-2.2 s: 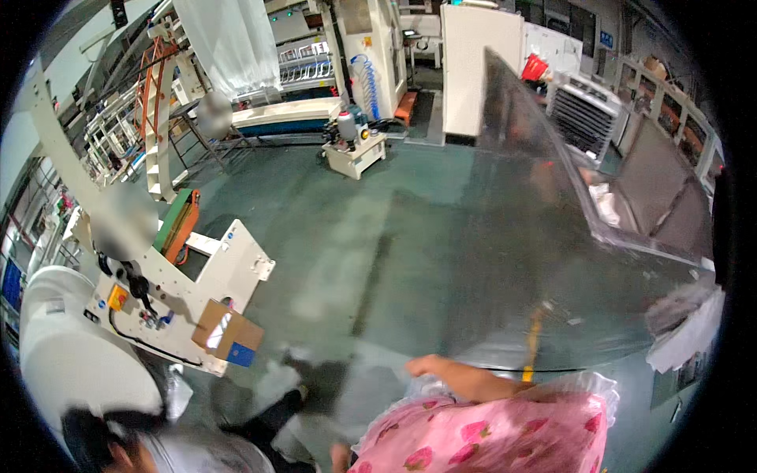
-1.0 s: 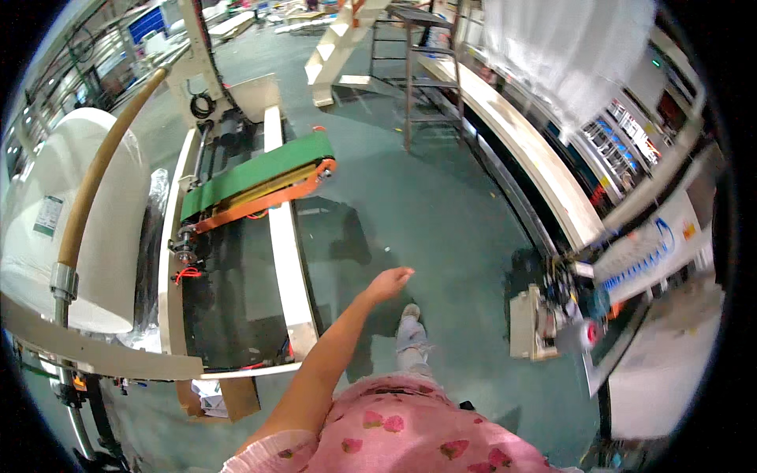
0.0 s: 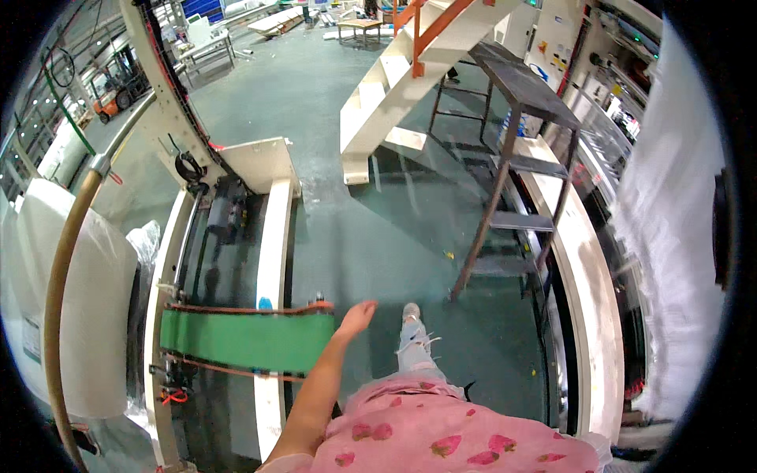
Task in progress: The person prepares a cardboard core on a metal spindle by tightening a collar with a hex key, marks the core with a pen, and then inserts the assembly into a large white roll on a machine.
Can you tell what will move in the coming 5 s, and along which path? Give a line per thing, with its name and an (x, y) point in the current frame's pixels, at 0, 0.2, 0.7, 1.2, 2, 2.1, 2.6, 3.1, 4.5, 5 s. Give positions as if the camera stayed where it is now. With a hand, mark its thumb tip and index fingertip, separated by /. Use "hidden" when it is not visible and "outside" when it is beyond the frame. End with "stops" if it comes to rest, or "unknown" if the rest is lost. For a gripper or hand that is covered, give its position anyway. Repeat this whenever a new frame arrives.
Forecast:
left hand: (373, 305)/(373, 301) (359, 254)/(360, 255) (309, 306)/(310, 315) (269, 134)/(270, 136) (210, 105)/(199, 105) (195, 98)/(185, 98) (163, 101)/(161, 110) (169, 92)/(170, 99) (122, 119)/(128, 118) (108, 152)/(111, 151)
right hand: (468, 404)/(470, 403) (465, 334)/(467, 333) (390, 160)/(393, 163) (398, 161)/(400, 163) (324, 111)/(326, 112) (319, 110)/(321, 110) (216, 108)/(215, 110) (158, 136)/(158, 137) (131, 128)/(130, 129) (114, 166)/(112, 167)

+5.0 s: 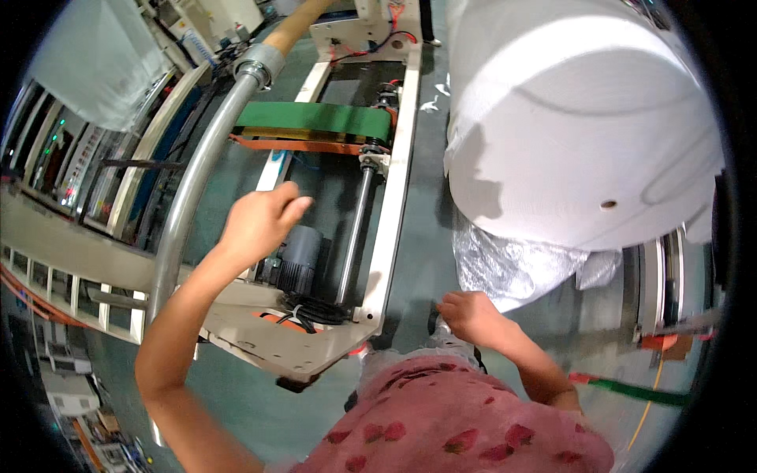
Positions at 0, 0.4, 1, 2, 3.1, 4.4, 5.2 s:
black hex key: hidden (213, 142) (217, 79) (202, 91) hidden (216, 149) (308, 108)
long metal spindle: (189, 195) (189, 195) (189, 195) (189, 195) (189, 195) (236, 148) (231, 159)
left hand: (302, 201)/(288, 205) (279, 101)/(269, 104) (261, 83)/(258, 81) (243, 100)/(239, 98) (238, 85)/(233, 83) (184, 156)/(203, 176) (292, 103)/(302, 111)
right hand: (449, 318)/(453, 314) (435, 236)/(438, 236) (343, 145)/(348, 145) (243, 81)/(246, 84) (252, 85)/(252, 83) (253, 93)/(256, 90) (262, 96)/(254, 93)

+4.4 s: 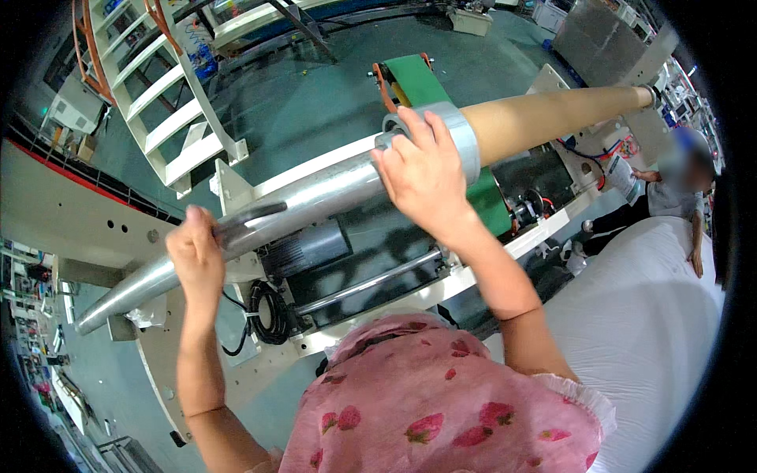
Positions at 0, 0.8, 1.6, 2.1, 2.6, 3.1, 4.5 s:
black hex key: (251, 215) (430, 223) (383, 138) (372, 157) (389, 126) (388, 125) (446, 101)
long metal spindle: (296, 203) (280, 209) (262, 209) (309, 184) stops
brown cardboard core: (544, 116) (545, 111) (574, 105) (563, 114) stops
silver metal collar: (444, 140) (438, 135) (433, 148) (423, 150) (412, 162) stops
left hand: (192, 208)/(208, 245) (420, 198)/(423, 211) (398, 146)/(418, 167) (345, 168)/(328, 172) (359, 120)/(342, 126) (361, 120)/(354, 118) (443, 85)/(435, 91)
right hand: (382, 159)/(392, 155) (392, 167)/(389, 149) (357, 139)/(368, 124) (409, 159)/(414, 150) (419, 152)/(421, 141) (417, 152)/(431, 144) (437, 125)/(445, 146)

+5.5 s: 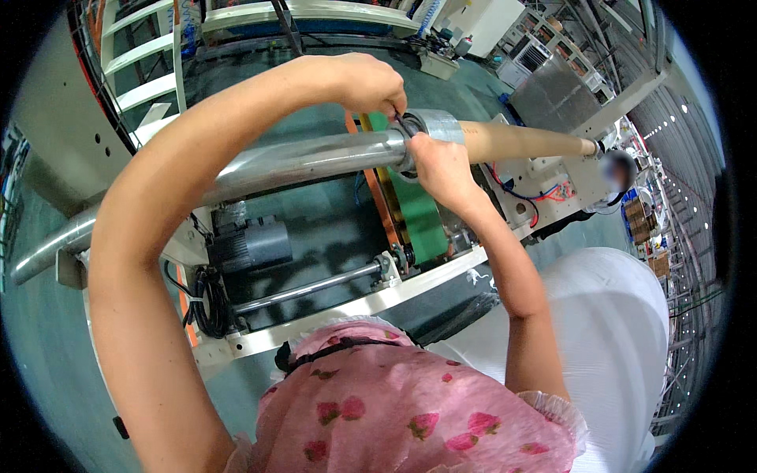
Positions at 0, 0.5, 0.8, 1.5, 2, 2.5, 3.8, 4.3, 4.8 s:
black hex key: (405, 125) (422, 116) (423, 115) (422, 150) (444, 121) (463, 95) (368, 64) (371, 113) (369, 116)
long metal spindle: (302, 160) (302, 160) (302, 160) (302, 160) (302, 160) (317, 162) (326, 158) stops
left hand: (390, 112)/(394, 112) (412, 101)/(405, 106) (418, 100)/(412, 102) (447, 187)/(447, 173) (464, 212)/(473, 216) (399, 84)/(408, 84) (370, 54)/(361, 60) (374, 106)/(368, 111) (371, 110)/(365, 117)
right hand: (416, 148)/(423, 150) (428, 138)/(445, 145) (427, 139)/(437, 148) (418, 157)/(429, 157) (429, 141)/(431, 139) (419, 133)/(421, 133) (433, 105)/(441, 110) (424, 123)/(431, 137) (426, 125)/(429, 137)

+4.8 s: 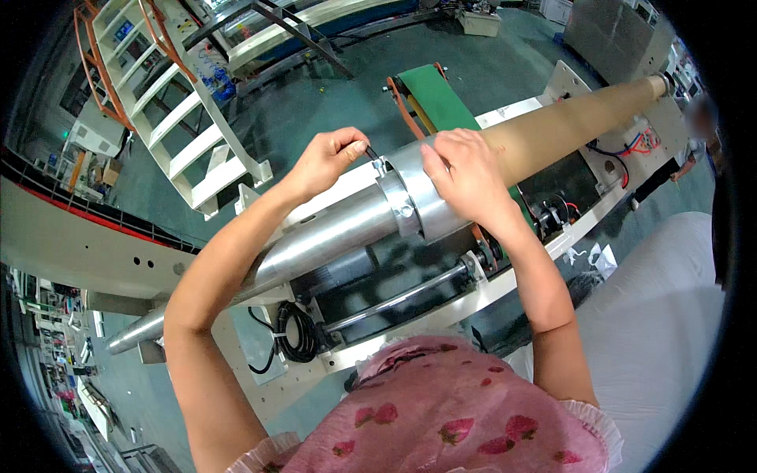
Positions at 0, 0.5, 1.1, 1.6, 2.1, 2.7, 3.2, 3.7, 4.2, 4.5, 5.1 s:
black hex key: (370, 151) (375, 153) (337, 142) (309, 153) (313, 164) (312, 154) (334, 113) (335, 116) (345, 123) (347, 136) (349, 157)
left hand: (369, 145)/(368, 152) (372, 145)/(365, 147) (313, 154)/(301, 180) (297, 160)/(280, 188) (294, 160)/(281, 195) (288, 151)/(275, 187) (309, 113)/(297, 141) (312, 115)/(299, 140) (319, 117)/(304, 141) (437, 147)/(417, 140) (379, 121)/(374, 117)
right hand: (430, 151)/(443, 161) (426, 143)/(440, 155) (420, 152)/(437, 147) (412, 141)/(429, 149) (363, 216)/(380, 194) (364, 222)/(379, 195) (361, 165)/(374, 153) (363, 166)/(378, 156) (368, 175)/(375, 160) (414, 174)/(402, 159) (511, 194)/(506, 210)

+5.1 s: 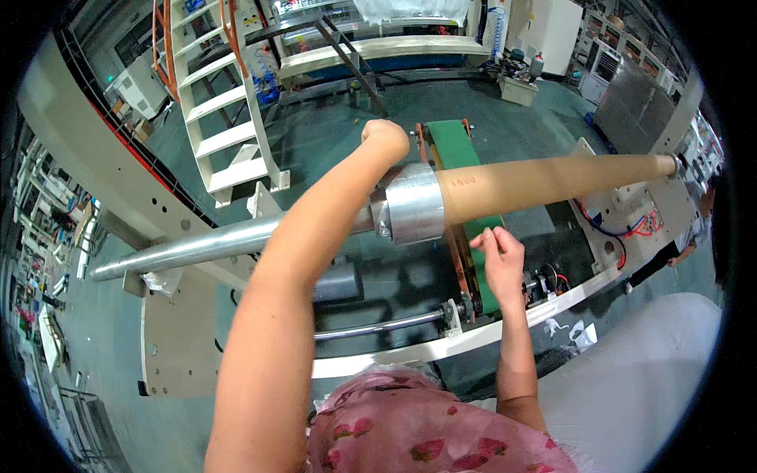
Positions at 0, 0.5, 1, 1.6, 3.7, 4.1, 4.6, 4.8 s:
black hex key: (359, 170) (358, 184) (204, 240) (134, 218) (128, 391) (125, 331) (124, 292) hidden
long metal spindle: (237, 239) (237, 239) (156, 257) (118, 269) (165, 266) (114, 260) (147, 269) (164, 273)
brown cardboard core: (544, 181) (536, 181) (418, 201) (293, 223) (128, 232) (90, 226) (100, 216) (101, 231)
silver metal collar: (409, 203) (409, 203) (245, 236) (168, 253) (125, 243) (94, 236) (99, 231) (100, 242)
left hand: (393, 150)/(390, 146) (354, 145)/(351, 134) (179, 177)/(170, 162) (141, 226)/(139, 221) (141, 250)/(158, 260) (137, 256)/(138, 281) (137, 255)/(139, 286) (132, 254)/(143, 286)
right hand: (489, 231)/(483, 245) (536, 191)/(522, 176) (395, 218)/(393, 206) (266, 223)/(271, 208) (116, 369)/(126, 390) (127, 320)/(127, 333) (115, 286)/(119, 295) (115, 284)/(118, 288)

